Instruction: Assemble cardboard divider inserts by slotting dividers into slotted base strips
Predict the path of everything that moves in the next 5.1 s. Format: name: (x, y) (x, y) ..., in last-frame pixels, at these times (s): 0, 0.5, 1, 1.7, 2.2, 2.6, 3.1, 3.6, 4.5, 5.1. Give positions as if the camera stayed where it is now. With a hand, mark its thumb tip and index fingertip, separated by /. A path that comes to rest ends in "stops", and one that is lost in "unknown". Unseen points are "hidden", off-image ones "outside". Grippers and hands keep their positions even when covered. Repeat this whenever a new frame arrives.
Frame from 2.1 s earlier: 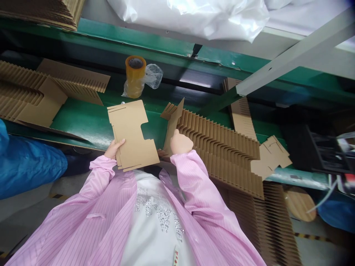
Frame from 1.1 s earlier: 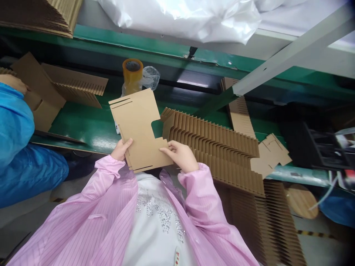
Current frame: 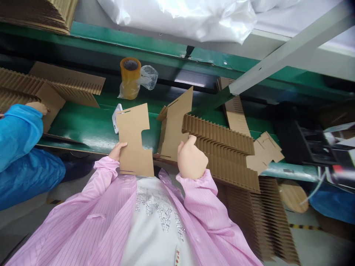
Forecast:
notched cardboard divider: (176, 126) (173, 127) (167, 130) (163, 134) hidden hidden hidden hidden hidden hidden
notched cardboard divider: (133, 141) (130, 142) (128, 142) (130, 143) (158, 125) (179, 130) (173, 129) (169, 128) (162, 132) (160, 133)
left hand: (128, 143)/(129, 141) (125, 144)/(126, 141) (122, 145)/(124, 142) (125, 145)/(125, 143) (133, 139)/(140, 133) (157, 161)/(159, 159) (156, 162)/(156, 159) (155, 164)/(156, 160) stops
right hand: (183, 143)/(190, 139) (180, 144)/(186, 138) (170, 146)/(173, 135) (167, 147)/(167, 138) (176, 149)/(184, 131) (187, 154)/(200, 137) (179, 152)/(188, 135) (173, 153)/(183, 136) (167, 147)/(172, 132) (160, 149)/(164, 140)

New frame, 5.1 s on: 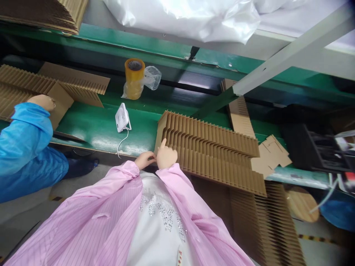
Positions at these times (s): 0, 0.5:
left hand: (156, 161)/(156, 161) (151, 145)/(153, 142)
right hand: (162, 149)/(166, 140) (167, 146)/(172, 136)

